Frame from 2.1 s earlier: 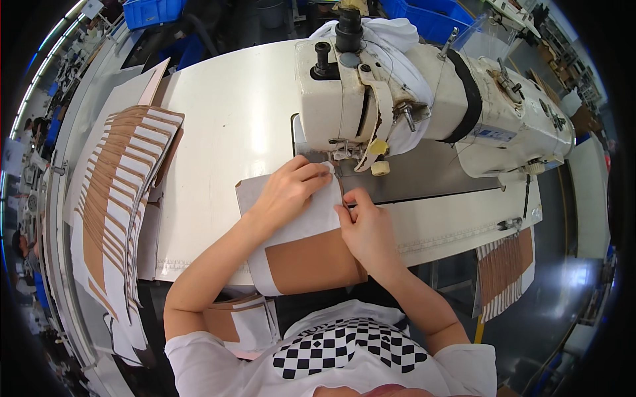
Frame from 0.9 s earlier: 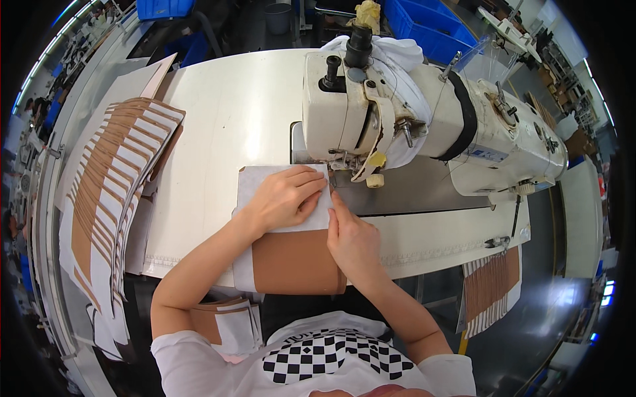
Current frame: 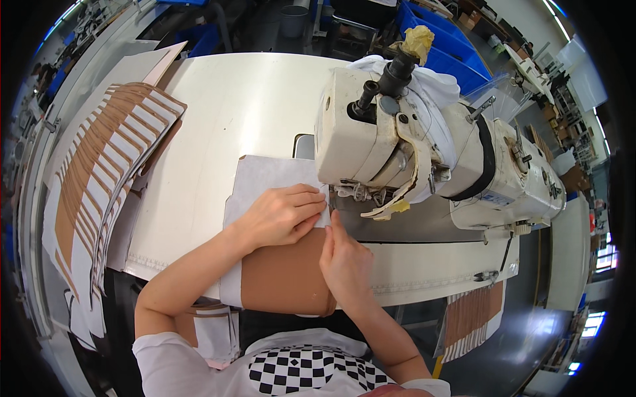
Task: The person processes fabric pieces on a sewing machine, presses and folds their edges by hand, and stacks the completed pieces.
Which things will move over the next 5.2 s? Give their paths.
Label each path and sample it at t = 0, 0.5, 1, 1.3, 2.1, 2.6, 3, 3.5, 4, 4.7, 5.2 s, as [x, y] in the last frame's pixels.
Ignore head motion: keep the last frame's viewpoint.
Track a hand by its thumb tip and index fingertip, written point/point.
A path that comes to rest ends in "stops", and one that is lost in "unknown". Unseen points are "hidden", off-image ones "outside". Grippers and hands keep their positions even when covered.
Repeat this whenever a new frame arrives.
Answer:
white fabric panel with brown center patch: [287, 276] [286, 266] [286, 260] [285, 256] [285, 237] [285, 226] [286, 218] [288, 204] [288, 208] [287, 210] [287, 203]

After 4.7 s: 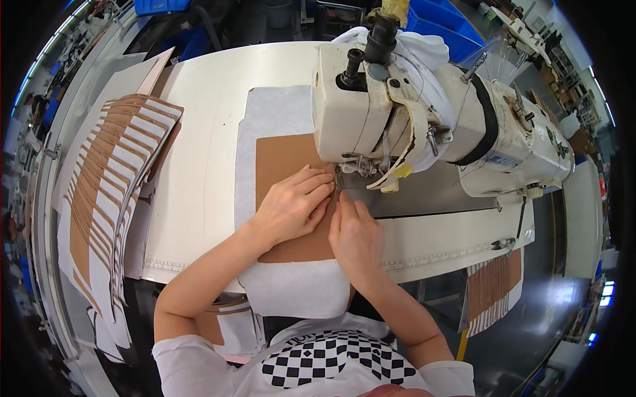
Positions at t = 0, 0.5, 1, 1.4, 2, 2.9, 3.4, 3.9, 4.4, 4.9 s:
white fabric panel with brown center patch: [296, 196] [296, 188] [296, 182] [294, 178] [296, 165] [294, 152] [294, 148] stops

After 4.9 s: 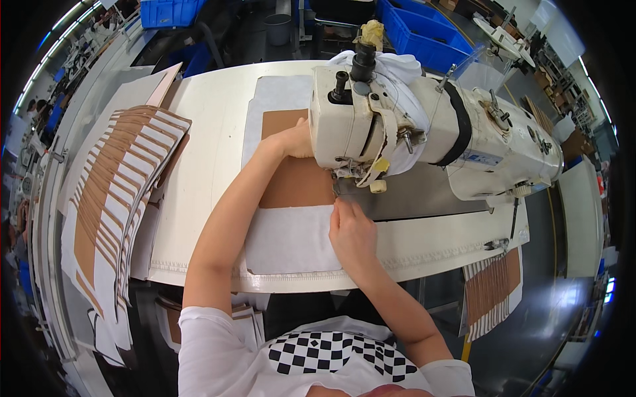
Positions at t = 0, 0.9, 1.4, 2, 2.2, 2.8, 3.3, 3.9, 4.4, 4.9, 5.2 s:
white fabric panel with brown center patch: [296, 156] [294, 148] [294, 141] [294, 131] [294, 124] [287, 103] [275, 94] [250, 215] [315, 264] [320, 273] [319, 274]
left hand: [330, 157]/[337, 137] [333, 143]/[336, 117] [321, 144]/[324, 124] [316, 205]/[324, 192] [318, 208]/[325, 197] [311, 197]/[322, 188] [259, 104]/[240, 105] [228, 238]/[203, 221] [327, 274]/[324, 248] [327, 276]/[336, 256] [328, 276]/[339, 256]
right hand: [335, 208]/[337, 203] [334, 206]/[336, 197] [334, 208]/[336, 199] [337, 212]/[337, 199] [335, 212]/[337, 199] [342, 219]/[342, 211] [351, 233]/[348, 223] [352, 231]/[351, 222] [367, 259]/[359, 246] [350, 249]/[341, 234] [345, 243]/[345, 236]

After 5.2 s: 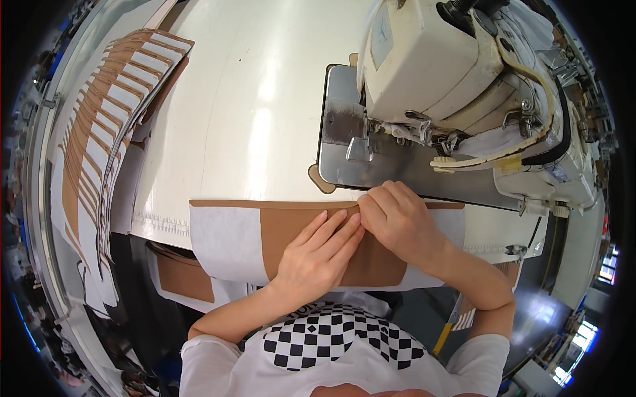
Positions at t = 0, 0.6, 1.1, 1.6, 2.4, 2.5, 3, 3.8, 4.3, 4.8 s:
white fabric panel with brown center patch: [332, 246] [335, 243] [333, 241] [331, 245] [273, 192] [270, 186] [267, 186] [275, 188] [264, 178] [250, 146]
left hand: [341, 249]/[360, 229] [346, 244]/[360, 225] [340, 241]/[363, 221] [333, 229]/[340, 201] [300, 197]/[321, 186] [297, 210]/[312, 199] [294, 243]/[298, 231] [293, 248]/[302, 225] [274, 154]/[265, 111] [256, 72]/[234, 92]
right hand: [369, 214]/[372, 207] [370, 212]/[371, 208] [366, 206]/[371, 204] [368, 213]/[361, 204] [355, 272]/[340, 259] [362, 254]/[349, 243] [319, 234]/[320, 228] [325, 262]/[314, 256] [303, 242]/[303, 238] [285, 191]/[269, 194]

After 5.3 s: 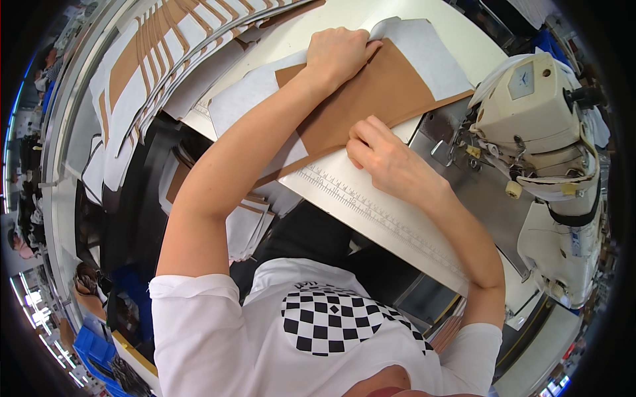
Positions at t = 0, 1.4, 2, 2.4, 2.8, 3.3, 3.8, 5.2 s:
white fabric panel with brown center patch: [350, 99] [359, 102] [362, 102] [360, 103] [363, 103] [358, 103] [353, 109] [363, 121]
left hand: [383, 47]/[355, 51] [388, 42]/[364, 47] [386, 45]/[365, 51] [385, 44]/[364, 54] [382, 43]/[362, 53] [375, 41]/[357, 47] [377, 48]/[358, 55] [341, 183]/[365, 168]
right hand: [367, 156]/[364, 157] [340, 116]/[358, 121] [341, 120]/[357, 119] [346, 118]/[366, 120] [331, 127]/[351, 129] [405, 143]/[407, 142] [378, 158]/[375, 155] [385, 189]/[379, 176]

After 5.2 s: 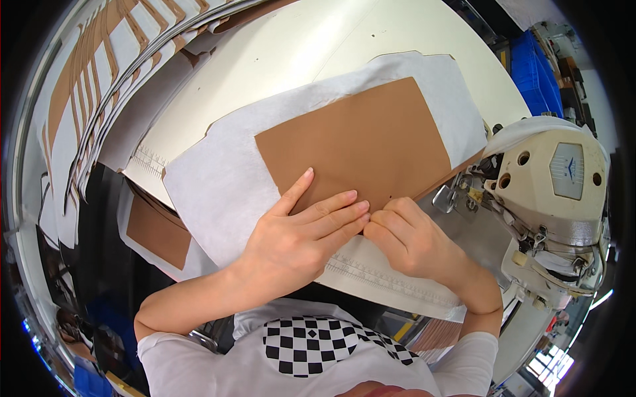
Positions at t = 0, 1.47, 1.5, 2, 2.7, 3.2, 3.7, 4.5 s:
white fabric panel with brown center patch: [353, 155] [352, 161] [353, 160] [356, 159] [354, 157] [358, 153] [331, 263] [324, 264]
left hand: [327, 236]/[356, 219] [360, 242]/[360, 233] [362, 241]/[361, 234] [356, 228]/[349, 228] [351, 227]/[343, 229] [343, 218]/[340, 206] [362, 269]/[380, 250] [337, 267]/[351, 256]
right hand: [377, 238]/[372, 227] [384, 234]/[386, 225] [385, 233]/[387, 224] [396, 203]/[400, 205] [377, 218]/[385, 215] [376, 212]/[385, 203] [411, 244]/[413, 237] [374, 258]/[376, 241]

